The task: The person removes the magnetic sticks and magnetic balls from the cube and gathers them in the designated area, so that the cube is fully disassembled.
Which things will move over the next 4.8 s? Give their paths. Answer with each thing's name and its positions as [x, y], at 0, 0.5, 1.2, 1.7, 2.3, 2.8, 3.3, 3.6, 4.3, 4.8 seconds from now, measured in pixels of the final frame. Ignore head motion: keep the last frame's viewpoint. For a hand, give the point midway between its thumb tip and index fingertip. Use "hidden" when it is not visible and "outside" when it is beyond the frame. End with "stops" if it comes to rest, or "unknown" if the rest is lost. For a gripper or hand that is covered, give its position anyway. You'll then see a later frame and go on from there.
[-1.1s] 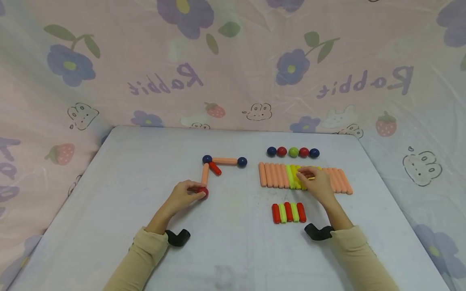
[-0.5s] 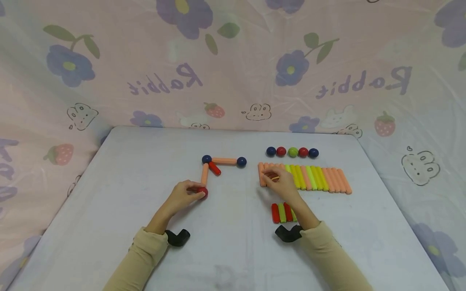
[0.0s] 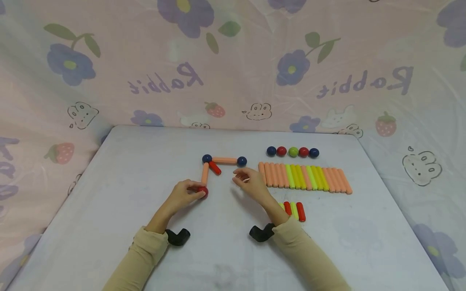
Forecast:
short red magnetic stick: [215, 168] [215, 168] [214, 166] [215, 166] [215, 164] [217, 167] [225, 174] [233, 180] [259, 191] [286, 193]
right hand: [236, 177] [219, 170] [213, 164] [215, 163] [216, 163] [217, 166] [224, 172] [232, 178] [257, 188] [285, 192]

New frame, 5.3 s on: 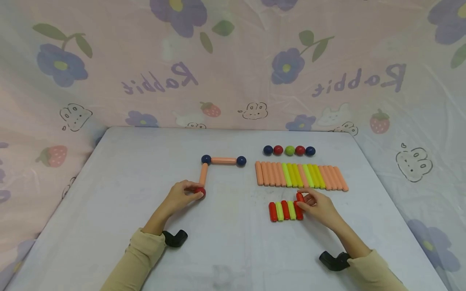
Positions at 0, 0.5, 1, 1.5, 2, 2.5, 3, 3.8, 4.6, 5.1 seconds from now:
red magnetic ball: [200, 193] [201, 193] [201, 192] [200, 193] [200, 193] [201, 192] [208, 198] [232, 200] [243, 193] [245, 191]
long pink magnetic stick: [203, 175] [203, 175] [203, 175] [203, 175] [203, 175] [204, 176] [205, 181] [216, 191] [224, 193] [224, 193]
dark blue magnetic ball: [206, 159] [206, 159] [206, 159] [206, 159] [206, 159] [206, 160] [204, 164] [201, 179] [204, 190] [204, 190]
long pink magnetic stick: [224, 160] [224, 160] [224, 160] [224, 160] [224, 160] [224, 160] [221, 162] [213, 167] [207, 173] [206, 173]
dark blue magnetic ball: [241, 161] [241, 161] [241, 161] [241, 161] [241, 161] [241, 161] [237, 159] [223, 155] [209, 158] [209, 158]
left hand: [203, 192] [204, 191] [203, 191] [199, 174] [203, 159] [207, 159] [204, 163] [204, 179] [206, 192] [206, 193]
right hand: [300, 200] [302, 205] [305, 199] [264, 204] [213, 203] [200, 196] [208, 200] [230, 203] [239, 196] [241, 196]

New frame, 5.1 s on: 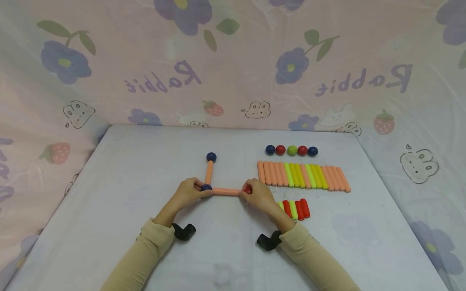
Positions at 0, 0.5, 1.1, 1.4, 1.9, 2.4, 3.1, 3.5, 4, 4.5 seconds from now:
red magnetic ball: [248, 190] [252, 178] [257, 157] [259, 152] [260, 150] stops
right hand: [243, 195] [249, 180] [257, 156] [259, 151] [262, 148] [262, 148] [268, 146] [259, 157] [229, 184] [220, 195]

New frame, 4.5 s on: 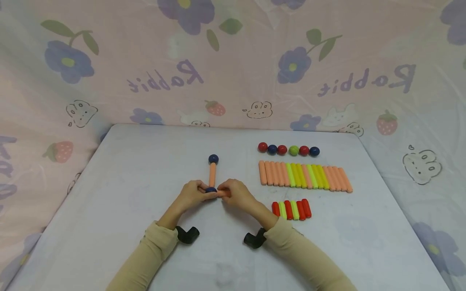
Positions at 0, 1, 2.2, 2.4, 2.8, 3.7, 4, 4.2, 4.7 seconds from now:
long pink magnetic stick: [226, 193] [228, 192] [252, 174] [254, 174] stops
left hand: [214, 194] [213, 194] [213, 194] [213, 195] [213, 195] [214, 193] [206, 176] [207, 164] [218, 161]
right hand: [221, 195] [223, 191] [250, 163] [254, 162] [258, 161] [246, 173] [224, 190] [216, 192] [214, 195]

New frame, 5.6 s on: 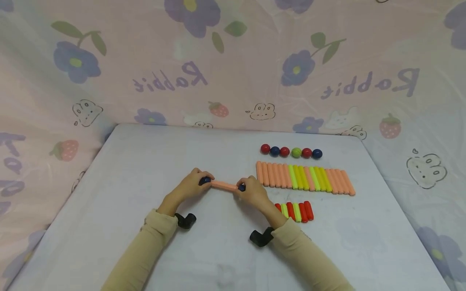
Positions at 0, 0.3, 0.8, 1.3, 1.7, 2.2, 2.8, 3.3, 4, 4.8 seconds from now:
dark blue magnetic ball: [242, 187] [244, 188] [244, 188] [245, 189] [258, 185] [286, 172] [320, 161] [330, 155] stops
right hand: [238, 191] [239, 192] [240, 193] [241, 194] [251, 187] [286, 173] [320, 159] [333, 154] stops

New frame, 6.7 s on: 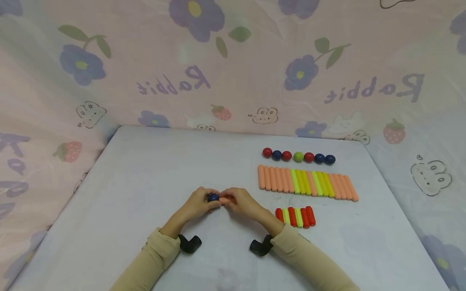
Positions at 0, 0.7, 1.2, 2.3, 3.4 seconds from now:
long pink magnetic stick: [228, 200] [233, 195] [249, 185] [256, 177] [255, 177]
right hand: [222, 201] [228, 194] [244, 176] [258, 164] [258, 167]

